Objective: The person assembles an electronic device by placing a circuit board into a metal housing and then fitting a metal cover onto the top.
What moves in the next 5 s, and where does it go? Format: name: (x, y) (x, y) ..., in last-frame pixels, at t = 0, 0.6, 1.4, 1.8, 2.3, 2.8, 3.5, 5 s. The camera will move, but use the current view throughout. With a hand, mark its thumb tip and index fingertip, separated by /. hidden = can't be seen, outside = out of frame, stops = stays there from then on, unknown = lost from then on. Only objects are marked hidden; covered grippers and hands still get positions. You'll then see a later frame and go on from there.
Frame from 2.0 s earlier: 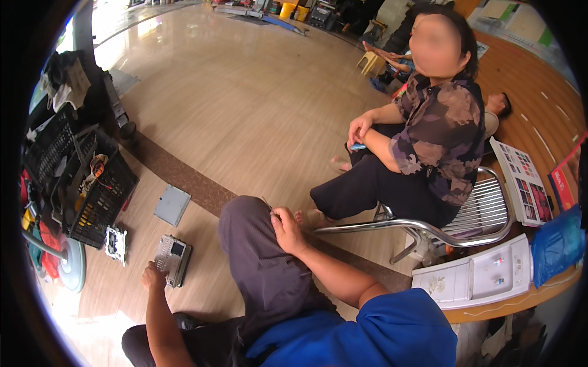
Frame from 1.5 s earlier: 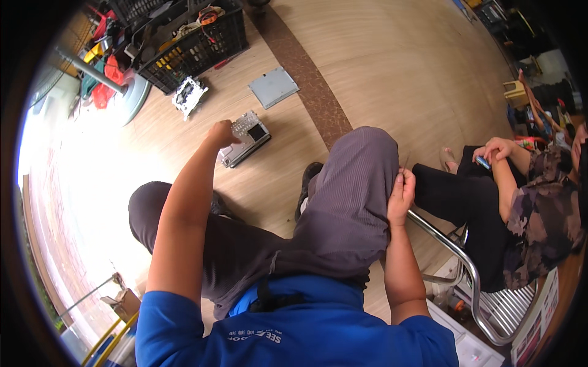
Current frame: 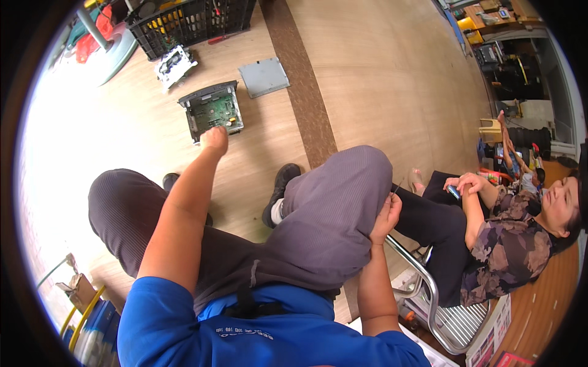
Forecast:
flat gray metal cover: (264, 77) (264, 77) (264, 77) (264, 77) (270, 77) (267, 90) stops
thin metal hex key: (395, 191) hidden hidden (287, 99) hidden hidden (259, 105) (251, 106)
left hand: (223, 133)/(222, 134) (243, 38)/outside (222, 107)/(228, 78) (238, 145)/(245, 115) (243, 161)/(253, 130) (246, 175)/(254, 144) (247, 176)/(255, 147) (246, 179)/(251, 160)
right hand: (389, 198)/(388, 193) (377, 189)/(379, 183) (338, 44)/(341, 43) (285, 103)/(287, 106) (285, 94)/(284, 95) (282, 107)/(284, 109) (266, 107)/(267, 109) (261, 109)/(260, 111)

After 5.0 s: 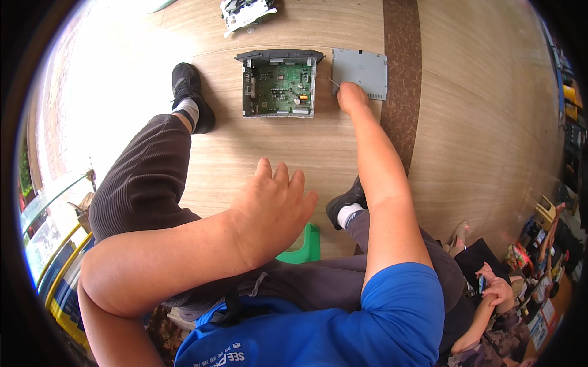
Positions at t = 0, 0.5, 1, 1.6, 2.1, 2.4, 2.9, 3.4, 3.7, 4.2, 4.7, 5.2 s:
metal car stereo housing with circuit board: (279, 84) (279, 84) (279, 84) (279, 84) (279, 84) (283, 79) (277, 85) (278, 97) (279, 98) (250, 146) stops
thin metal hex key: (334, 83) (356, 91) (345, 87) (332, 82) (362, 53) (392, 75) (509, 234) (473, 212) (432, 184) (287, 85) (247, 130) (229, 67)
left hand: (286, 218)/(302, 192) (284, 221)/(303, 190) (279, 215)/(297, 185) (277, 216)/(297, 183) (245, 129)/(242, 111) (279, 117)/(278, 110) (277, 80)/(280, 75) (279, 82)/(287, 73) (274, 83)/(279, 69) (253, 77)/(284, 85) (199, 122)/(224, 135) (216, 74)/(231, 99)
right hand: (345, 93)/(343, 93) (355, 98)/(358, 101) (347, 91)/(349, 92) (340, 93)/(338, 92) (352, 64)/(355, 67) (469, 74)/(458, 82) (471, 231)/(466, 224) (426, 216)/(421, 217) (387, 198)/(386, 200) (273, 139)/(287, 132) (218, 144)/(226, 135) (222, 107)/(232, 97)

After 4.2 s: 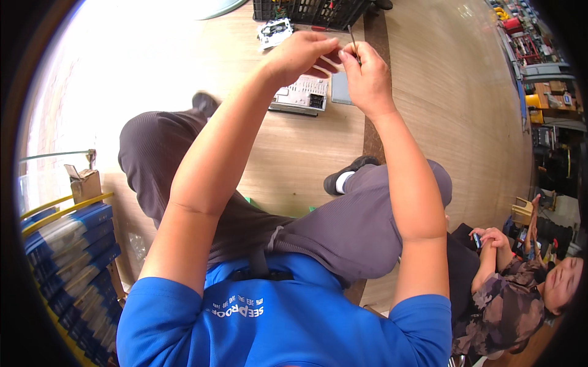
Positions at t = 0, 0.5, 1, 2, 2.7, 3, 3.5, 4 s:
thin metal hex key: (353, 39) (341, 47) (328, 35) (285, 85) (282, 89) (283, 87) (296, 89) (294, 95)
left hand: (333, 42)/(337, 52) (321, 43)/(322, 55) (315, 39)/(315, 52) (275, 100)/(276, 98) (280, 100)/(278, 98) unknown
right hand: (344, 56)/(347, 57) (324, 53)/(327, 52) (318, 49)/(321, 48) (284, 96)/(288, 97) (282, 98)/(287, 97) (282, 98)/(288, 97) (295, 91)/(299, 87) (302, 100)/(303, 95)

